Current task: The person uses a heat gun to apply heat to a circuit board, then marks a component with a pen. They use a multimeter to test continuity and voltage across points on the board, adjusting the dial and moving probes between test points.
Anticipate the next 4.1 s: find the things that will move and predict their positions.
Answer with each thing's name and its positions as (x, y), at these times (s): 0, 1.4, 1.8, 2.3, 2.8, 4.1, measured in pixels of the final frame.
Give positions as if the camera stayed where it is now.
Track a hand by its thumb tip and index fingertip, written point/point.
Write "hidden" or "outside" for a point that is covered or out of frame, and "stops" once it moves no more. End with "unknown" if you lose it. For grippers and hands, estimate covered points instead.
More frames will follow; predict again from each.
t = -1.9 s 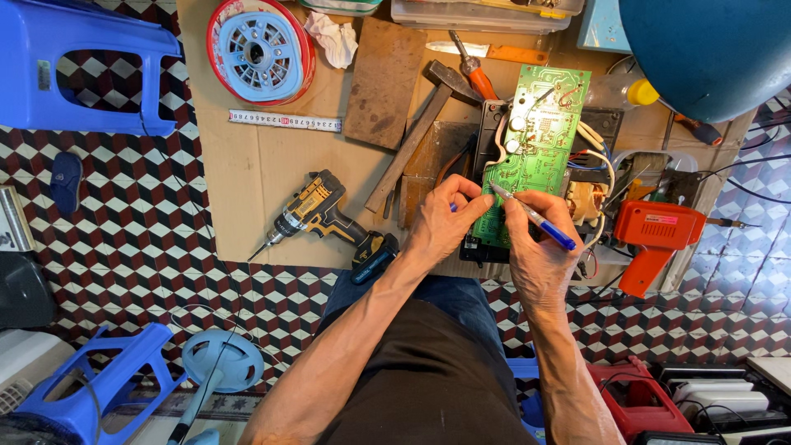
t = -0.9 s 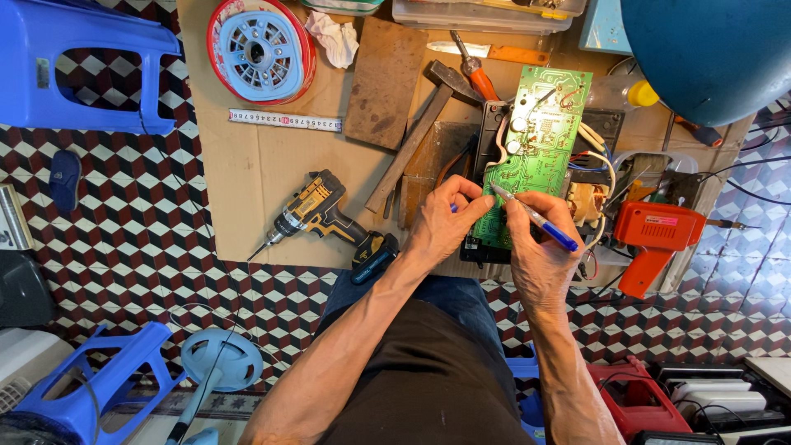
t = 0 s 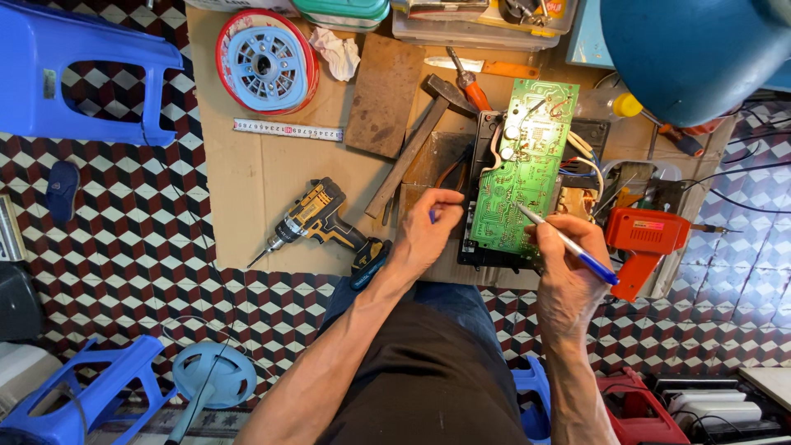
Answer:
blue and white pen: (567, 244) (668, 302) (669, 321) (544, 222) outside outside
blue pen cap: (433, 215) (592, 323) (602, 368) hidden hidden hidden
left hand: (460, 210)/(460, 201) (596, 327)/(620, 282) (607, 382)/(594, 353) (504, 244)/(502, 213) outside outside
right hand: (546, 228)/(549, 221) (626, 300)/(609, 290) (621, 306)/(605, 298) (538, 258)/(552, 223) (547, 276)/(554, 261) (542, 247)/(554, 237)

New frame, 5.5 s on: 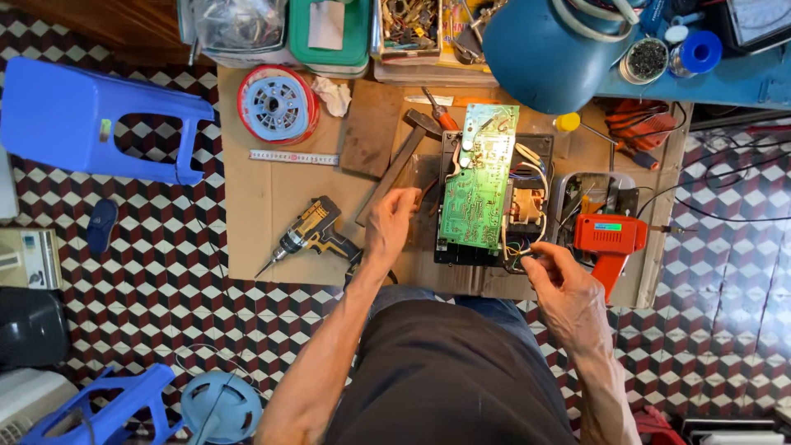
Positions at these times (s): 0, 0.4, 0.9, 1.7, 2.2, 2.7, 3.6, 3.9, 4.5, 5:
green circuit board: (478, 177) (475, 182) (477, 185) (481, 188) (505, 188) (506, 162) stops
orange digital multimeter: outside outside outside outside outside outside (747, 184) (475, 158) (434, 143) (399, 90)
red and black test probes with leads: outside outside outside outside outside outside outside (532, 171) (503, 168) (557, 253)
left hand: (413, 188)/(417, 185) (443, 182)/(433, 172) (439, 176)/(433, 177) (461, 193)/(460, 200) (458, 206)/(441, 208) (451, 223)/(420, 215) outside (439, 242)/(455, 205) (384, 219)/(399, 188) (348, 204)/(361, 150)
right hand: (528, 265)/(536, 249) (549, 298)/(555, 280) (544, 305)/(549, 288) (589, 283)/(593, 270) outside outside (745, 295)/outside (481, 269)/(588, 207) (616, 226)/(610, 199) (552, 366)/(530, 337)

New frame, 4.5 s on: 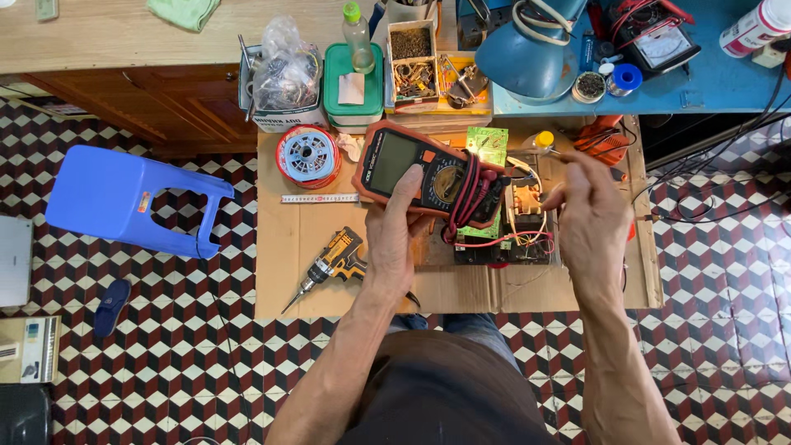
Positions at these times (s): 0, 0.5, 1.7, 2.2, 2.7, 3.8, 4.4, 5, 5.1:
orange digital multimeter: (426, 174) (389, 141) (404, 215) (405, 210) (408, 234) (407, 238) (380, 181) (382, 154) (375, 164)
red and black test probes with leads: (482, 192) (539, 251) (397, 280) (428, 263) (412, 292) (389, 291) (470, 315) (494, 311) (484, 310)
left hand: (413, 178)/(416, 170) (394, 150)/(393, 131) (406, 194)/(400, 205) (404, 203)/(398, 200) (397, 208)/(402, 212) (403, 198)/(425, 217) (370, 163)/(372, 165) (371, 158)/(358, 159) (375, 174)/(370, 184)
right hand: (574, 178)/(564, 165) (561, 276)/(538, 268) (416, 248)/(426, 233) (429, 229)/(441, 234) (425, 251)/(433, 241) (426, 262)/(418, 250) (484, 340)/(488, 337) (504, 362)/(509, 343) (493, 351)/(496, 336)

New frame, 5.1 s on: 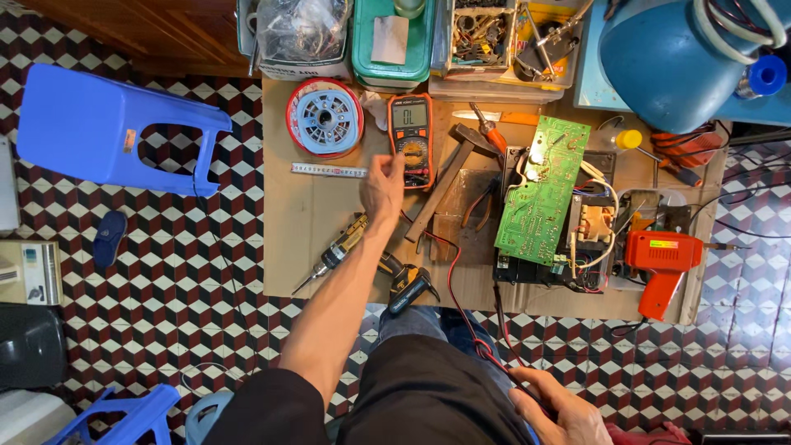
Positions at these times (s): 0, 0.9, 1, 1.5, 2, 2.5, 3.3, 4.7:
green circuit board: (543, 190) (543, 190) (543, 190) (543, 190) (543, 190) (543, 190) (520, 208) (558, 209)
red and black test probes with leads: (519, 375) (511, 361) (512, 359) (532, 377) (692, 391) (701, 407) (627, 225) (640, 178)
left hand: (402, 154)/(393, 162) (411, 157)/(400, 163) (410, 158)/(403, 167) (553, 349)/(539, 347) (714, 439)/outside outside/(564, 437) (543, 156)/(536, 143) (569, 169)/(562, 171)
right hand: (513, 398)/(517, 375) (512, 392)/(516, 374) (512, 391)/(515, 372) (531, 390)/(534, 364) outside (712, 419)/(676, 382) (624, 230)/(603, 233) (617, 183)/(614, 188)

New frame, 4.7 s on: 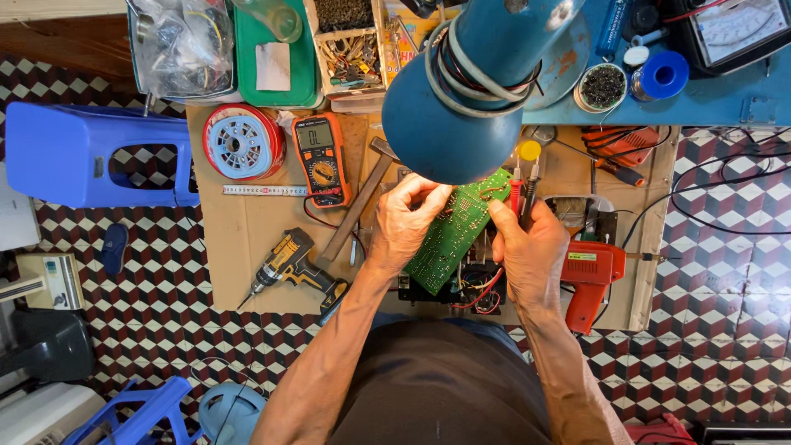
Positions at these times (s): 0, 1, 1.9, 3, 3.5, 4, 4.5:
red and black test probes with leads: (523, 198) (517, 202) (516, 202) (500, 209) stops
left hand: (447, 191)/(447, 191) (442, 198)/(448, 190) (441, 205)/(443, 191) (443, 208)/(441, 187) (448, 203)/(450, 191) stops
right hand: (496, 204)/(498, 208) (489, 207)/(490, 206) (487, 209)/(486, 208) (475, 217)/(476, 221) stops

